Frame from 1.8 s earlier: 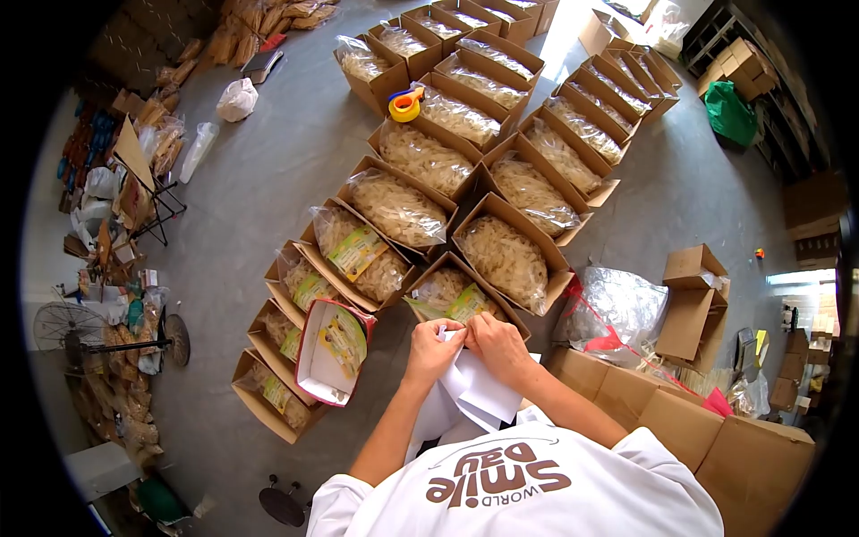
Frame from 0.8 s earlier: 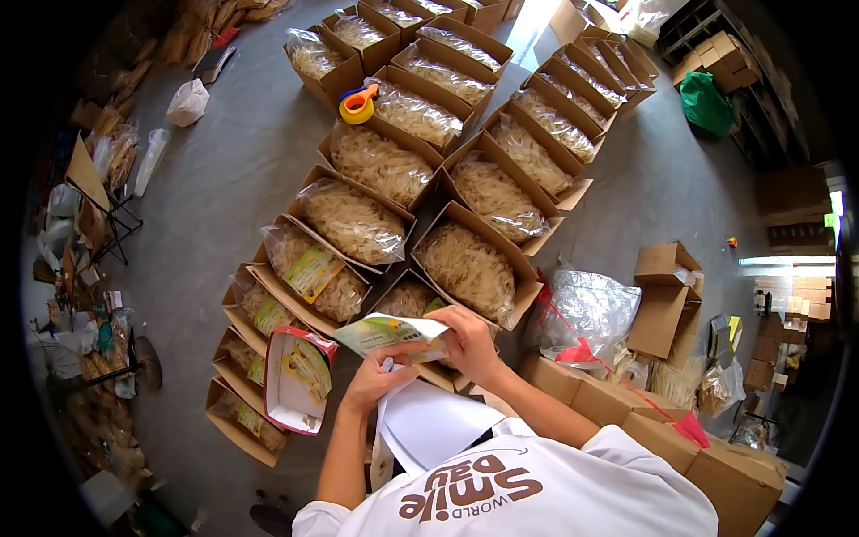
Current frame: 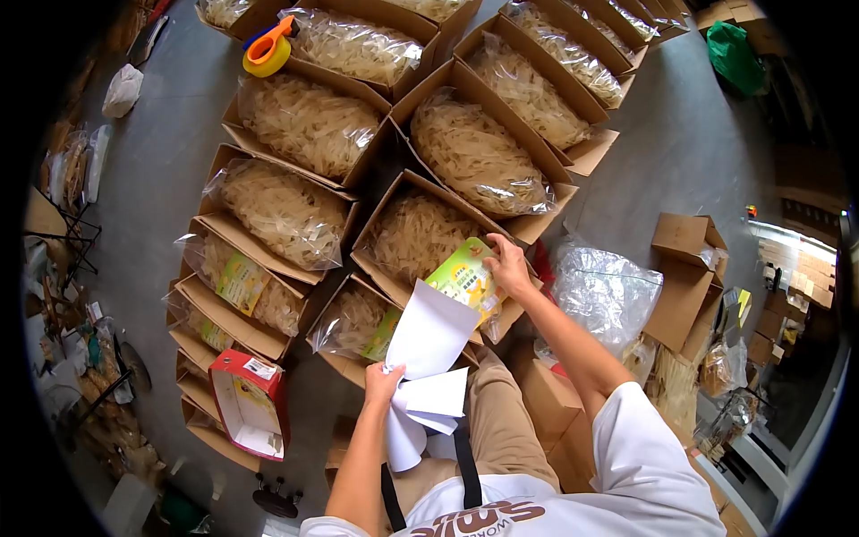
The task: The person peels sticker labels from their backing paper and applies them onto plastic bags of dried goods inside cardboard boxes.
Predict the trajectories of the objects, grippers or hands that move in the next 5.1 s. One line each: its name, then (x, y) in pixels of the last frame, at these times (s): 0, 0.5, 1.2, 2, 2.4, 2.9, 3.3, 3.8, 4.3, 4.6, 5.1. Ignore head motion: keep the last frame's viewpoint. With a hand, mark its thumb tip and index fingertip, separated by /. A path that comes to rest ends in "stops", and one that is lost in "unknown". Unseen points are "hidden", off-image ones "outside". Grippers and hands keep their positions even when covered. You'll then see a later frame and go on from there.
red cardboard tray of labels: (250, 404) (250, 404) (250, 404) (251, 404) (264, 409) (356, 328) (374, 314) (375, 321) stops
bunch of white backing papers: (423, 403) (429, 356) (412, 378) (309, 425) (338, 432) (419, 423) (437, 399) (411, 446) (360, 514) (392, 521) outside
green and yellow sticker label: (466, 279) (447, 240) (449, 247) (453, 240) stops
green and yellow sticker label: hidden hidden hidden hidden hidden (376, 340) (403, 317) (415, 330) (396, 432) (398, 487) (376, 513)
left hand: (405, 366)/(404, 364) (412, 323)/(409, 329) (394, 365)/(394, 366) (270, 426)/(276, 414) (299, 438)/(306, 430) (370, 381)/(381, 380) (398, 362)/(409, 365) (382, 408)/(385, 425) (378, 473)/(377, 459) (373, 485)/(369, 469) (381, 519)/(386, 512)
right hand: (488, 260)/(489, 239) (470, 239)/(462, 219) (436, 290)/(421, 272) (376, 351)/(360, 339) (293, 406)/(280, 399) (382, 379)/(398, 363) (408, 332)/(430, 329) (455, 347)/(458, 343) (436, 421)/(430, 413) (433, 508)/(415, 493) (415, 525)/(385, 513)

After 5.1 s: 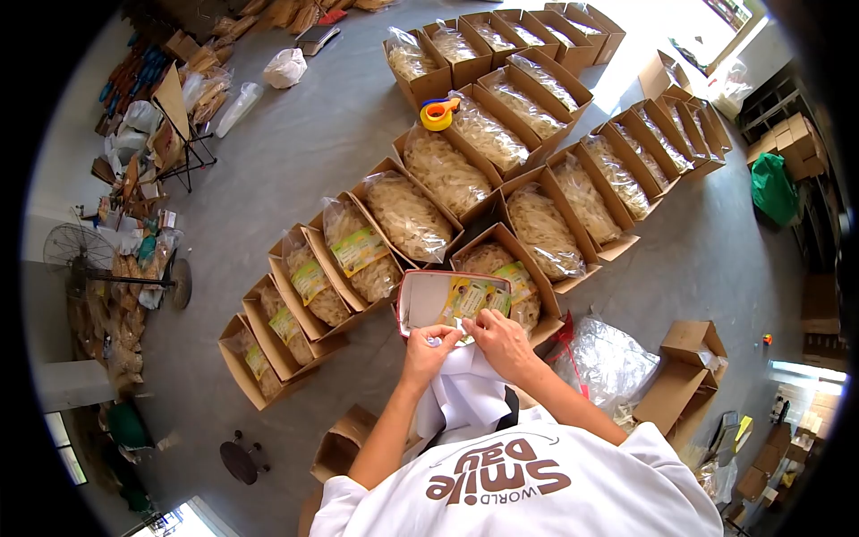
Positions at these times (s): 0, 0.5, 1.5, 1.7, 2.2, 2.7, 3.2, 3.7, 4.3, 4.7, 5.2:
bunch of white backing papers: (463, 389) (463, 391) (474, 388) (470, 384) (464, 390) (427, 352) (356, 290) (379, 269) (375, 276) (358, 297) (326, 281)
green and yellow sticker label: (459, 329) (437, 299) (457, 314) (456, 307) (445, 318) (392, 289) (393, 222) (406, 207) (401, 211) (408, 218) (409, 217)
left hand: (460, 333)/(461, 337) (457, 331)/(459, 334) (466, 325)/(465, 327) (466, 329)/(466, 330) (446, 343)/(449, 338) (395, 303)/(399, 294) (349, 270)/(349, 273) (369, 254)/(364, 259) (363, 265)/(358, 269) (341, 290)/(336, 296) (321, 264)/(313, 268)
right hand: (480, 339)/(468, 324) (468, 333)/(465, 328) (472, 329)/(479, 324) (479, 318)/(481, 317) (468, 339)/(464, 324) (405, 268)/(402, 262) (415, 208)/(410, 204) (424, 204)/(421, 199) (407, 211)/(414, 195) (399, 248)/(394, 244) (323, 294)/(331, 274)

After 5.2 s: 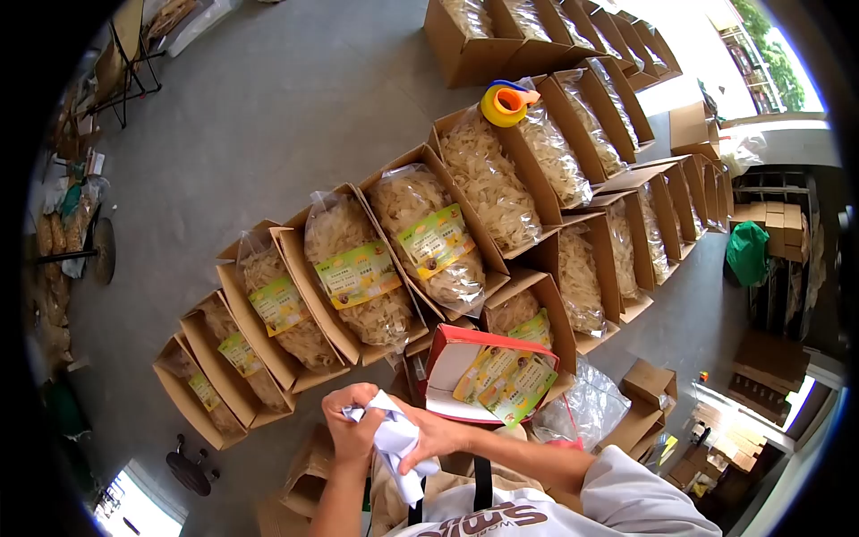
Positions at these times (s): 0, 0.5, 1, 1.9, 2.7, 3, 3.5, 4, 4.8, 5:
bunch of white backing papers: (395, 438) (468, 495) outside outside hidden hidden hidden hidden hidden hidden
green and yellow sticker label: hidden hidden hidden hidden hidden hidden (560, 425) (519, 392) (541, 417) (543, 414)
left hand: (381, 408)/(367, 418) (469, 511)/(423, 453) outside outside (464, 460)/(463, 447) (420, 442)/(416, 427) (445, 484)/(439, 473) (426, 480)/(422, 472) (470, 460)/(467, 450) (506, 452)/(505, 440)
right hand: (404, 470)/(375, 391) (456, 512)/(457, 487) outside outside outside outside (564, 463)/(563, 455) (504, 413)/(507, 406) (542, 422)/(541, 421) (544, 423)/(543, 421)

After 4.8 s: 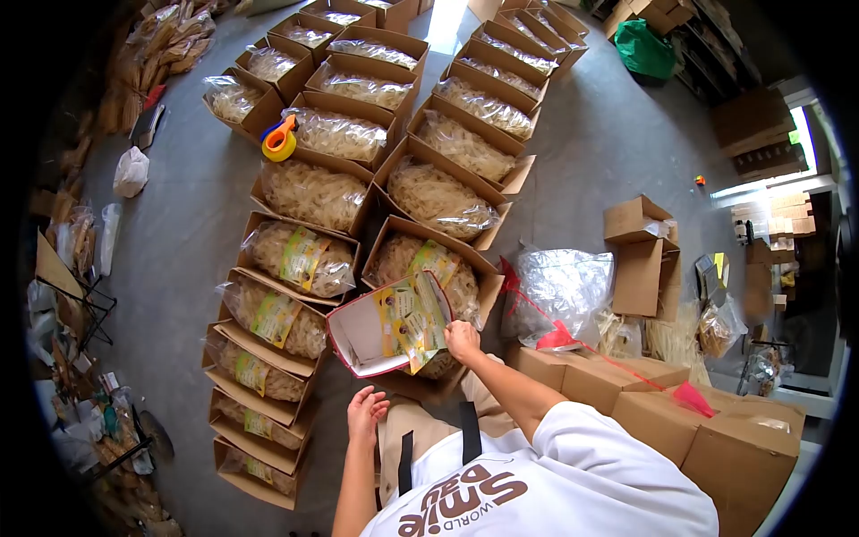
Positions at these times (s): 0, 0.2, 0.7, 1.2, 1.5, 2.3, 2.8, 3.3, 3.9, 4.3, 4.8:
green and yellow sticker label: (424, 326) (423, 322) (469, 293) (530, 285) (551, 263) (519, 290) (475, 270) (479, 166) (508, 198) (537, 192) (538, 141)
left hand: (372, 394)/(372, 387) (386, 371)/(385, 362) (470, 333)/(456, 303) (487, 300)/(487, 298) (521, 273)/(516, 266) (498, 299)/(501, 300) (494, 293)/(494, 294) (501, 227)/(502, 230) (517, 227)/(520, 226) (522, 214)/(524, 217) (532, 214)/(528, 209)
right hand: (444, 330)/(448, 330) (448, 330)/(450, 329) (479, 309)/(479, 310) (529, 288)/(526, 285) (545, 273)/(541, 271) (520, 297)/(506, 292) (510, 290)/(504, 290) (515, 217)/(507, 217) (526, 228)/(529, 220) (532, 206)/(533, 205) (532, 150)/(516, 147)

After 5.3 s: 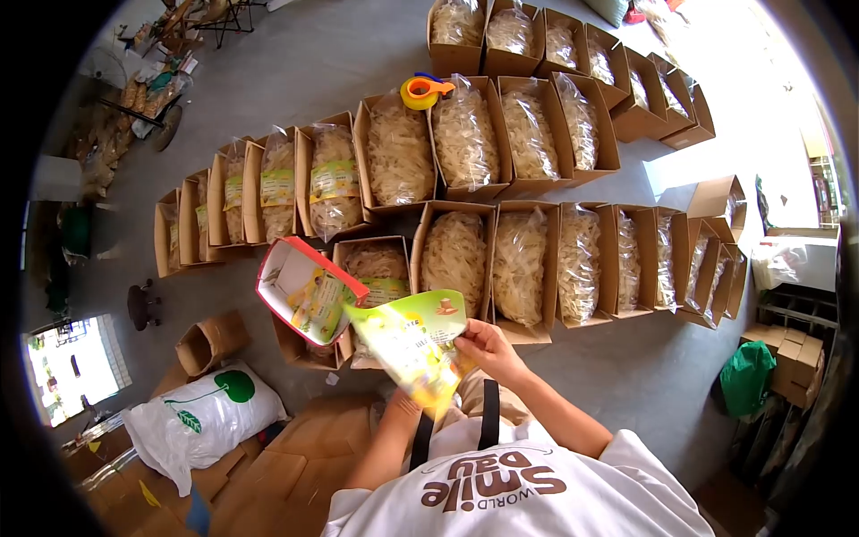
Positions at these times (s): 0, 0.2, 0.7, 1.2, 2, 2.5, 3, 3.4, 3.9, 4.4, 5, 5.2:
red cardboard tray of labels: (309, 290) (309, 290) (309, 290) (309, 290) (309, 290) (313, 290) (312, 288) (429, 290) (464, 293) stops
green and yellow sticker label: (413, 342) (431, 287) (463, 260) (465, 253) (445, 259) (445, 264) (456, 259) (456, 259) hidden hidden hidden hidden
white backing paper sheet: hidden (430, 297) (428, 275) (442, 268) (407, 282) (369, 366) (379, 372) (484, 396) (501, 399) (502, 400) (469, 401) (467, 405)
green and yellow sticker label: hidden hidden hidden hidden hidden hidden hidden (438, 302) (438, 302) (473, 303) (482, 323) (481, 361)
left hand: (424, 350)/(443, 339) (423, 344)/(442, 323) (398, 276)/(401, 275) (419, 269)/(423, 263) (387, 304)/(392, 281) (328, 339)/(341, 330) (334, 334)/(346, 335) (458, 348)/(468, 357) (487, 354)/(491, 357) (488, 342)/(495, 344) (474, 352)/(476, 337) (484, 349)/(486, 336)
right hand: (455, 344)/(448, 334) (457, 335)/(458, 324) (482, 279)/(489, 262) (472, 286)/(479, 272) (439, 276)/(435, 257) (428, 291)/(424, 277) (449, 334)/(443, 321) (506, 307)/(508, 295) (467, 319)/(477, 320) (469, 328)/(471, 330) (501, 335)/(503, 331) (504, 355)/(502, 346)

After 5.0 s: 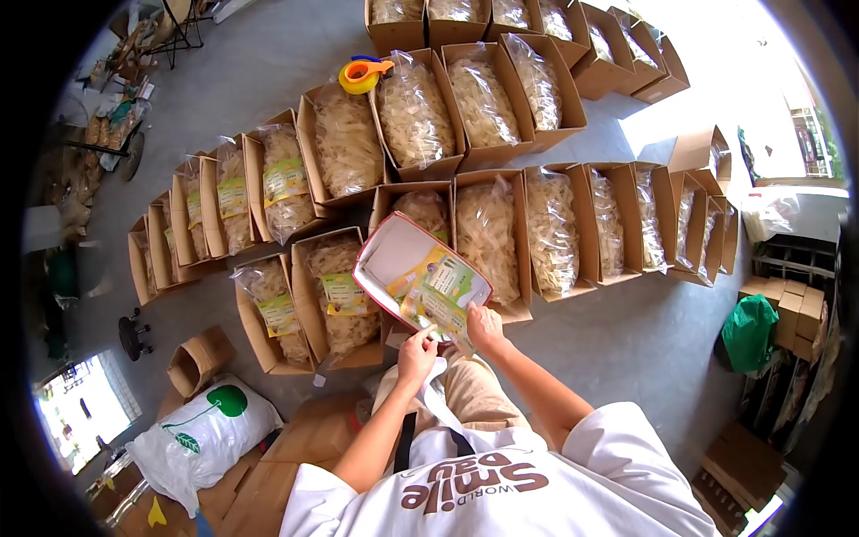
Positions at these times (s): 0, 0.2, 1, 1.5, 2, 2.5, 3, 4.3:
white backing paper sheet: (436, 396) (432, 401) (456, 425) (445, 443) (443, 434) (445, 438) (533, 410) (396, 251)
green and yellow sticker label: (443, 309) (437, 354) (467, 336) (469, 357) (477, 391) (483, 347) (507, 323) (505, 227)
left hand: (436, 343)/(436, 325) (443, 339)/(445, 324) (479, 362)/(482, 363) (476, 383)/(479, 383) (474, 384)/(475, 383) (464, 396)/(470, 397) (539, 374)/(547, 362) (447, 227)/(447, 229)
right hand: (467, 319)/(469, 314) (464, 344)/(461, 334) (494, 376)/(492, 360) (484, 397)/(489, 391) (481, 398)/(489, 394) (532, 341)/(529, 339) (583, 310)/(579, 300) (504, 251)/(504, 246)

